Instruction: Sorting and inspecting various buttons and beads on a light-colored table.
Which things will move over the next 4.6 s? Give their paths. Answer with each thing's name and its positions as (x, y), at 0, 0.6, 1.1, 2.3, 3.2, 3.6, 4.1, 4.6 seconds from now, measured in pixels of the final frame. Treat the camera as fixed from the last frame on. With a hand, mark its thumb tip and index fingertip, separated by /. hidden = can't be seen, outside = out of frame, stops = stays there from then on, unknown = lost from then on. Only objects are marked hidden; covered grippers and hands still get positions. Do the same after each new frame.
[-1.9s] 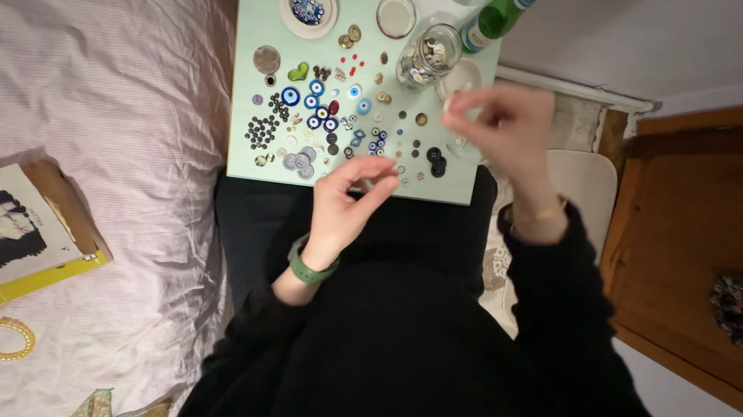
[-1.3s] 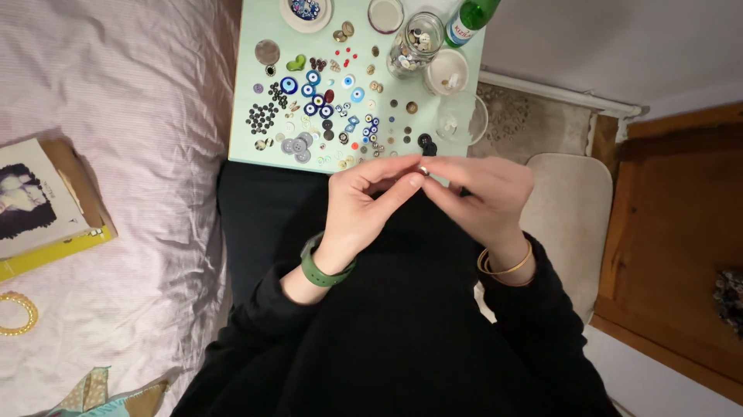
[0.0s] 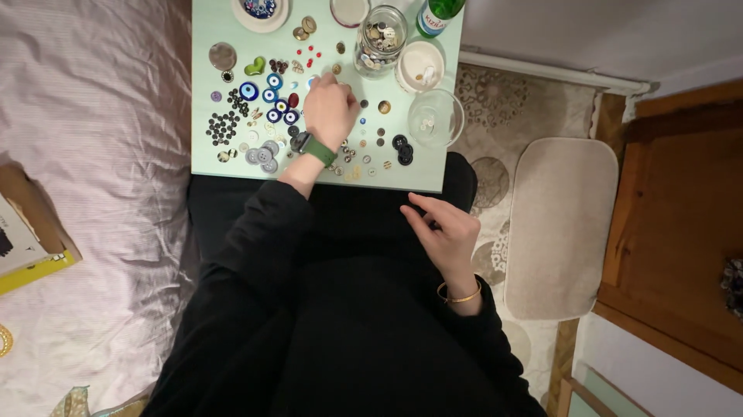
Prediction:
white round button: hidden hidden hidden (405, 230) (380, 276) (367, 250) (374, 243) (382, 236)
left hand: (351, 104)/(349, 105) (317, 213)/(314, 209) (297, 212)/(293, 204) (388, 232)/(409, 217) (374, 280)/(376, 275) (361, 252)/(363, 249) (389, 194)/(387, 192) (376, 240)/(372, 236)
right hand: (406, 208)/(415, 194) (419, 55)/(422, 37) (405, 35)/(403, 30) (422, 263)/(415, 253) (386, 279)/(386, 270) (389, 258)/(388, 251) (399, 244)/(400, 235) (387, 242)/(386, 229)

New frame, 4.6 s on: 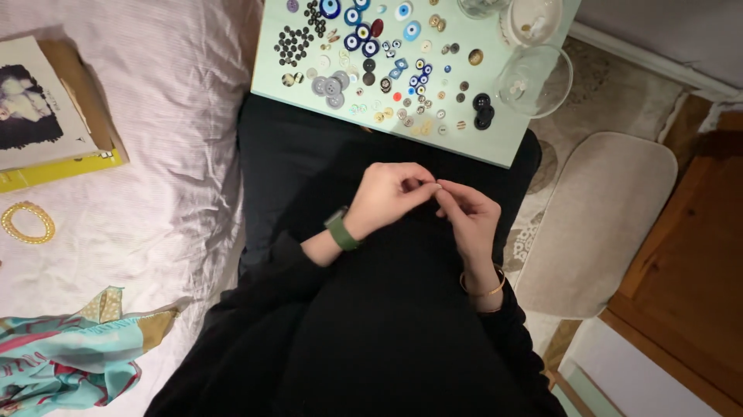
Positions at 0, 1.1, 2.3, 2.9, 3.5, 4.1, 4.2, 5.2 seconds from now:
white round button: (438, 185) (416, 192) (364, 148) hidden hidden (417, 45) stops
left hand: (434, 188)/(430, 183) (410, 193)/(411, 193) (353, 149)/(358, 148) (406, 124)/(406, 118) (414, 42)/(407, 41) (393, 74)/(386, 83) (388, 132)/(382, 132) (398, 135)/(397, 127)
right hand: (439, 194)/(441, 180) (420, 198)/(421, 187) (407, 196)/(406, 183) (425, 182)/(425, 169) (446, 171)/(447, 159) (456, 167)/(458, 156) (494, 119)/(499, 109) outside

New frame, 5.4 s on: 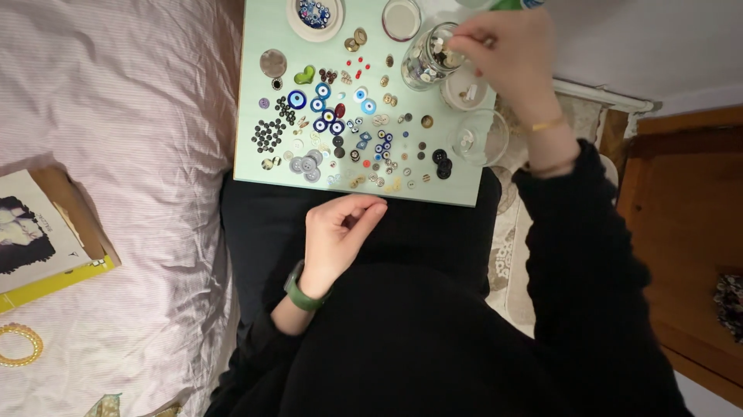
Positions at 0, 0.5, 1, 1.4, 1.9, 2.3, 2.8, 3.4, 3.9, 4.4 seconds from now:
pale yellow button: hidden (468, 236) (460, 281) (400, 284) (330, 219) (356, 192) (350, 187) hidden hidden hidden
left hand: (381, 206)/(379, 201) (452, 235)/(465, 219) (446, 285)/(456, 269) (396, 283)/(397, 280) (327, 221)/(330, 219) (353, 197)/(353, 195) (349, 195)/(354, 195) (380, 211)/(392, 217) (377, 201)/(382, 201) (376, 196)/(381, 194)
right hand: (449, 49)/(454, 45) (486, 246)/(476, 240) (462, 283)/(470, 275) (406, 285)/(406, 279) (409, 265)/(408, 256) (404, 265)/(402, 256) (407, 263)/(406, 254) (455, 72)/(456, 60) (434, 64)/(435, 59) (441, 46)/(439, 39)

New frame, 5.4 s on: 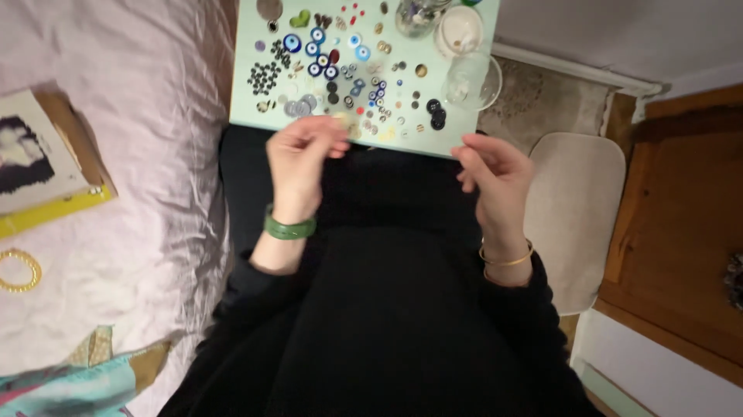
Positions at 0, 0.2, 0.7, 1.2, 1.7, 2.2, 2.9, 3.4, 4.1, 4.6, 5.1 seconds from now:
yellowish cream button: (341, 119) (328, 150) (350, 124) stops
small red button: hidden hidden hidden hidden hidden hidden hidden outside (446, 14) (454, 37) (519, 121)
left hand: (337, 132)/(341, 126) (323, 150)/(327, 150) (350, 123)/(348, 127) (348, 127)/(342, 132) (358, 124)/(348, 130) (365, 131)/(368, 136) (385, 79)/(385, 77) outside (445, 7)/outside (440, 35)/(443, 20) (469, 88)/(468, 84)
right hand: (464, 153)/(464, 140) (451, 171)/(452, 162) (440, 180)/(439, 171) (435, 174)/(434, 166) (440, 155)/(440, 147) outside outside outside (461, 4)/outside (470, 35)/(463, 27) (535, 123)/(531, 117)

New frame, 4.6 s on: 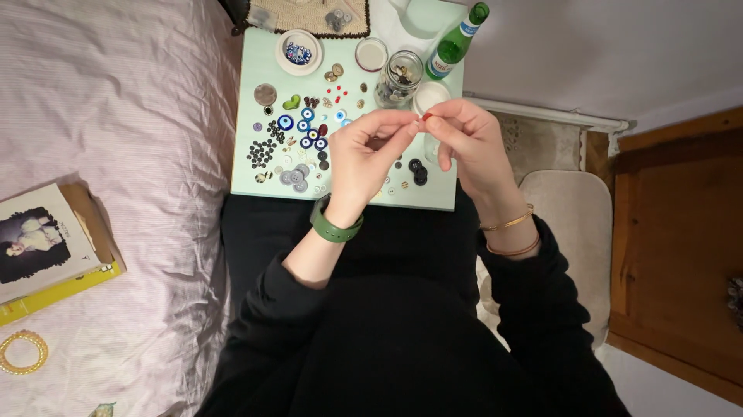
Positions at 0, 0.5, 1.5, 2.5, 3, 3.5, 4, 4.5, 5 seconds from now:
small red button: (426, 117) (497, 176) (416, 251) (365, 206) (342, 186) stops
left hand: (409, 128)/(411, 115) (446, 156)/(445, 152) (412, 250)/(418, 249) (341, 186)/(336, 188) (343, 205)/(337, 207) (352, 196)/(346, 193) (345, 203)/(340, 198) stops
right hand: (436, 122)/(429, 117) (511, 181)/(506, 175) (426, 254)/(427, 246) (405, 249)/(410, 239) (439, 188)/(446, 177) (392, 80)/(398, 73) (401, 85)/(398, 79) (390, 87)/(393, 85) (400, 79)/(399, 75)

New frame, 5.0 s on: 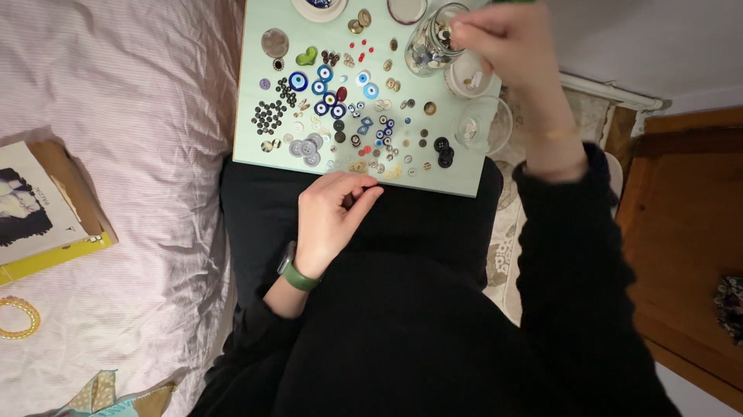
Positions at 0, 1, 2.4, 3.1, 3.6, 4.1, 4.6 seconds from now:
small light blue button: hidden (409, 286) (314, 146) stops
left hand: (377, 191)/(370, 183) (405, 301)/(404, 290) (318, 151)/(310, 144) (339, 219)/(329, 221) (353, 234)/(343, 233) (344, 225)/(336, 223) (348, 222)/(340, 221)
right hand: (460, 34)/(457, 26) (415, 273)/(406, 273) (387, 220)/(379, 217) (435, 178)/(432, 167) (461, 23)/(463, 17) (453, 28)/(450, 27) (462, 22)/(468, 19)

